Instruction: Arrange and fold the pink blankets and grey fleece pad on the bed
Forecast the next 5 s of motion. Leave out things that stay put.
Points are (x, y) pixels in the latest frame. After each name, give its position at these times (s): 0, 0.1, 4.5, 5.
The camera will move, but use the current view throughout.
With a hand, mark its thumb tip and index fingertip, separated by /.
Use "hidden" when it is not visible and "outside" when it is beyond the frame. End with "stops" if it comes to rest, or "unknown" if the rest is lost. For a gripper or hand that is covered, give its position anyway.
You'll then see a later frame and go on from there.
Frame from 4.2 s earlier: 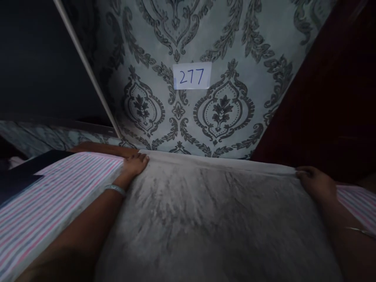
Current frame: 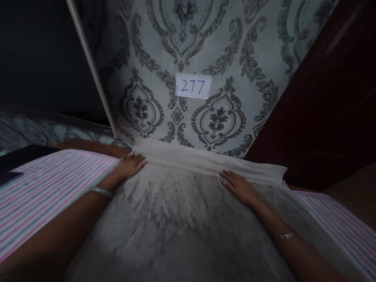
left hand: (145, 163)/(145, 158) (132, 163)/(134, 158) unknown

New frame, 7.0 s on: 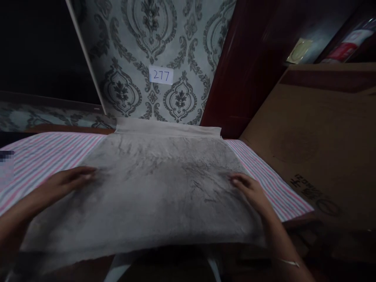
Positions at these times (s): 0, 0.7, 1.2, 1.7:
left hand: (103, 173)/(103, 169) (137, 163)/(136, 155) stops
right hand: (232, 182)/(229, 180) (171, 167)/(168, 164) (175, 162)/(173, 163) unknown

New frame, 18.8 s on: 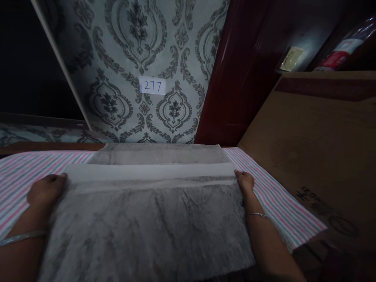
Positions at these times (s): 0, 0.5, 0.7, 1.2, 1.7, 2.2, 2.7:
grey fleece pad: (154, 211) (153, 213) (154, 213) (154, 211) (153, 219) stops
left hand: (67, 175)/(60, 181) (67, 175)/(59, 181) (69, 176)/(58, 183) (71, 175)/(58, 177) (145, 192)/(148, 186) (139, 202)/(144, 187) (139, 204)/(146, 190)
right hand: (235, 171)/(234, 175) (235, 170)/(235, 175) (234, 170)/(235, 175) (236, 172)/(237, 173) (180, 188)/(172, 180) outside/(160, 271) outside/(166, 281)

